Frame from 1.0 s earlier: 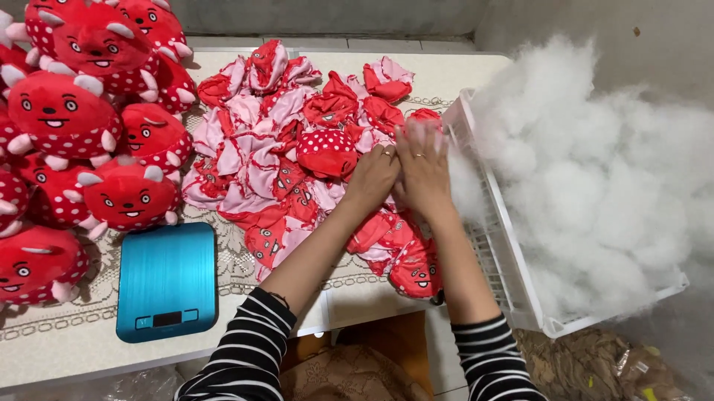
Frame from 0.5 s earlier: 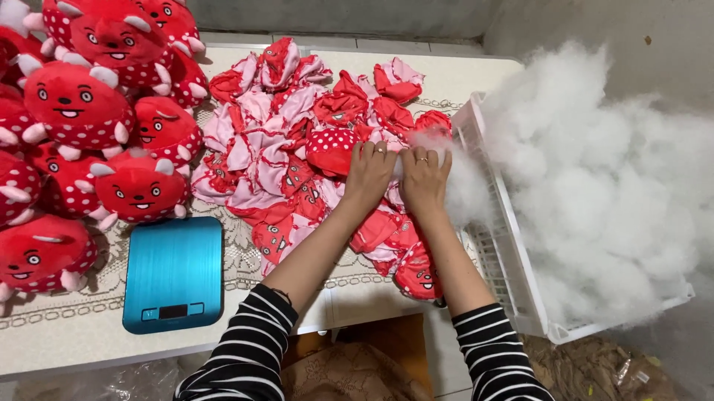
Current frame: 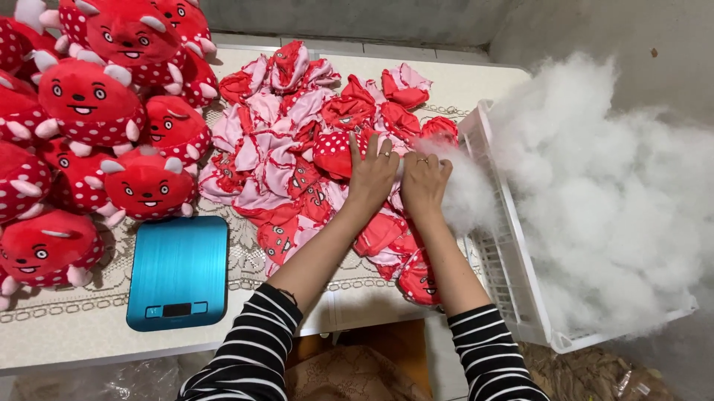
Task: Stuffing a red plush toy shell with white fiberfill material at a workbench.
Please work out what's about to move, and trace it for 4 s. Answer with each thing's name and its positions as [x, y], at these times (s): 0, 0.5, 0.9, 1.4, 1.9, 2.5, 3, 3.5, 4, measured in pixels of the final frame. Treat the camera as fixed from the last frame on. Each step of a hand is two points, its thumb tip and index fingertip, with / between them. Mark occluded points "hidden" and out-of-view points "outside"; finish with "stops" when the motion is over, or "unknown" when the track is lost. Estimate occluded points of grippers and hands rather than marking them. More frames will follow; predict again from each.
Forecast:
large white fiberfill clump: [465, 187] [471, 188] [451, 184] stops
small white fiberfill tuft: hidden hidden [372, 153] [358, 157] [345, 160] [352, 156] [350, 164] [340, 160] [340, 161]
left hand: [393, 160]/[391, 159] [383, 154]/[378, 144] [363, 150]/[361, 144] [334, 168]/[332, 138] [333, 174]/[339, 143] [343, 168]/[343, 143] [338, 167]/[348, 143] [339, 172]/[335, 135] [330, 165]/[334, 134]
right hand: [412, 167]/[409, 162] [422, 181]/[419, 147] [368, 163]/[373, 119] [338, 166]/[330, 142] [347, 170]/[343, 160] [354, 167]/[366, 136] [337, 173]/[341, 168] [338, 172]/[333, 162] [341, 168]/[340, 162]

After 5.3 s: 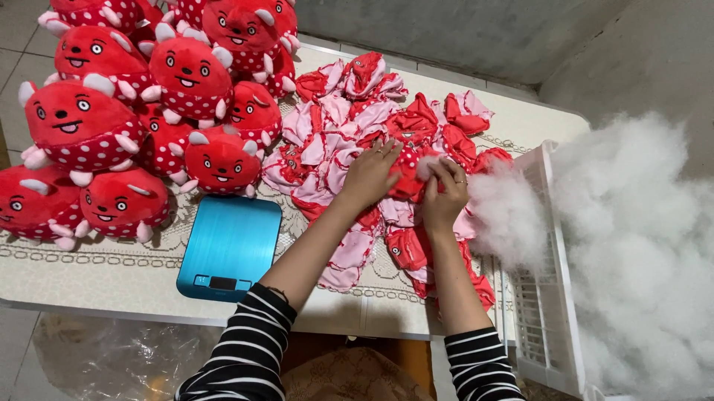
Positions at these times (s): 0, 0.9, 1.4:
left hand: [400, 175]/[403, 146] [391, 171]/[394, 167] [409, 178]/[409, 150]

